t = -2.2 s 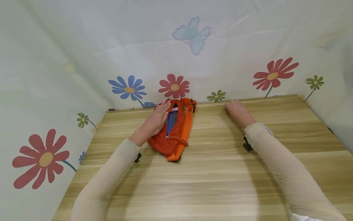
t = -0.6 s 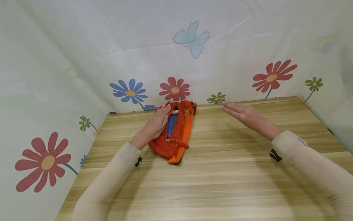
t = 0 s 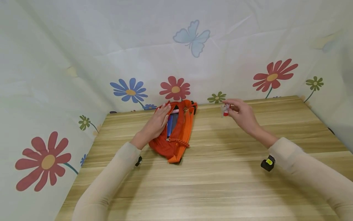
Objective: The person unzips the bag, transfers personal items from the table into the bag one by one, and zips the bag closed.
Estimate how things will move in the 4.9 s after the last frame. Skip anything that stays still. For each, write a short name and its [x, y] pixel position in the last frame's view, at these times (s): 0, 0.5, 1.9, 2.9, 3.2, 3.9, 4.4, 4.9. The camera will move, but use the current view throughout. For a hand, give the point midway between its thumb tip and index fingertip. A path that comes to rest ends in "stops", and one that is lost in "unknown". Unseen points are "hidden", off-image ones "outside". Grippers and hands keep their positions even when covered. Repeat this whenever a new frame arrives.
key with red tag: [226, 110] [226, 113] [197, 119] [180, 106] [179, 105] hidden hidden hidden
right hand: [219, 106] [220, 104] [192, 113] [179, 105] [177, 104] [176, 106] [180, 108] [177, 131]

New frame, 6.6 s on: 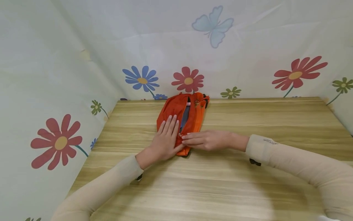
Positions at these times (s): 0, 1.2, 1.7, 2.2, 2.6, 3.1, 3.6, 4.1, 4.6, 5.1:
left hand: [178, 133] [176, 128] stops
right hand: [188, 145] [189, 130] [198, 118] [197, 132] [201, 111] [204, 110] [198, 101] [201, 95] [203, 84] [201, 81]

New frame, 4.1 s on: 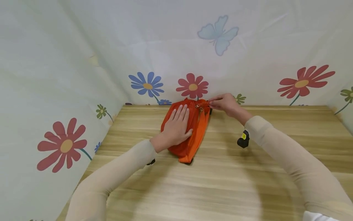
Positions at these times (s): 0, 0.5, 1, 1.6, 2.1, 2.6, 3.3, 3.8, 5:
orange waist bag: [187, 130] [187, 130] [186, 130] [186, 130] [185, 130] [186, 130] [185, 130] [185, 129] [196, 134]
left hand: [187, 119] [185, 121] [184, 124] [183, 125] [183, 127] [183, 123] [181, 107] [184, 108] [189, 121]
right hand: [206, 101] [208, 90] [206, 86] [206, 90] [203, 92] [200, 119] [178, 144] [168, 149] [205, 157]

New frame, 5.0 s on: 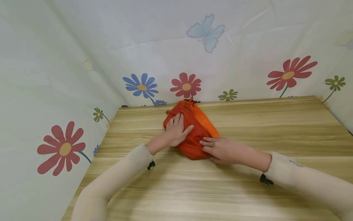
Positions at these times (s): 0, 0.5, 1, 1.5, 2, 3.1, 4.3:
orange waist bag: [191, 131] [197, 128] [199, 129] [212, 129] [215, 128] [217, 128] [218, 128]
left hand: [184, 119] [178, 120] [183, 121] [204, 127] [206, 131] [216, 134] [202, 124]
right hand: [201, 152] [182, 132] [191, 132] [219, 130] [218, 125] [220, 131] [234, 126]

